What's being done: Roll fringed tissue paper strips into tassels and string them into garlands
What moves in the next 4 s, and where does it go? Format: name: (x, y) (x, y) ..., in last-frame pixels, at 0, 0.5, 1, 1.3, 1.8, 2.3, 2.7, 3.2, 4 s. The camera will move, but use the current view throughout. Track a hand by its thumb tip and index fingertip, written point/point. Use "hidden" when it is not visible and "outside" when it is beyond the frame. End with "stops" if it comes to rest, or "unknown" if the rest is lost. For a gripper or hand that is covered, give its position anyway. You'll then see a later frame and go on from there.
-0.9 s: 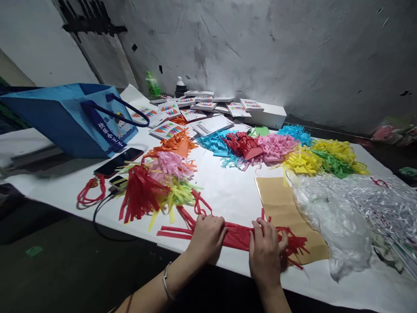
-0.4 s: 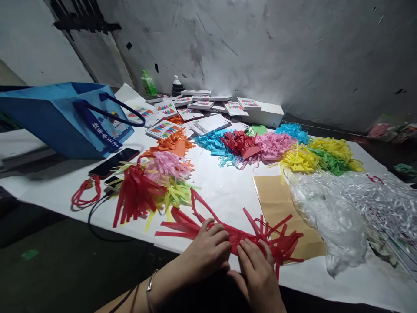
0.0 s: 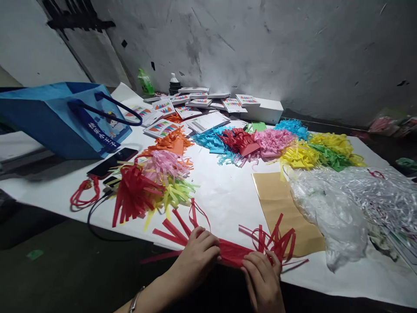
red fringed tissue paper strip: (232, 253) (230, 248) (236, 253) (234, 260) (234, 258) (233, 261) (234, 260) (232, 258) (247, 292)
left hand: (218, 251)/(219, 260) (216, 239)/(216, 243) (223, 261)/(225, 249) (223, 254)/(223, 262) (227, 257)/(226, 260) (221, 256)/(223, 263) (220, 253)/(219, 260) (219, 252)/(219, 257) (250, 300)/(244, 306)
right hand: (249, 269)/(242, 265) (250, 257)/(240, 251) (239, 266)/(240, 258) (249, 270)/(244, 267) (249, 269)/(241, 262) (249, 265)/(244, 266) (251, 256)/(247, 260) (249, 255)/(246, 261) (261, 300)/(249, 288)

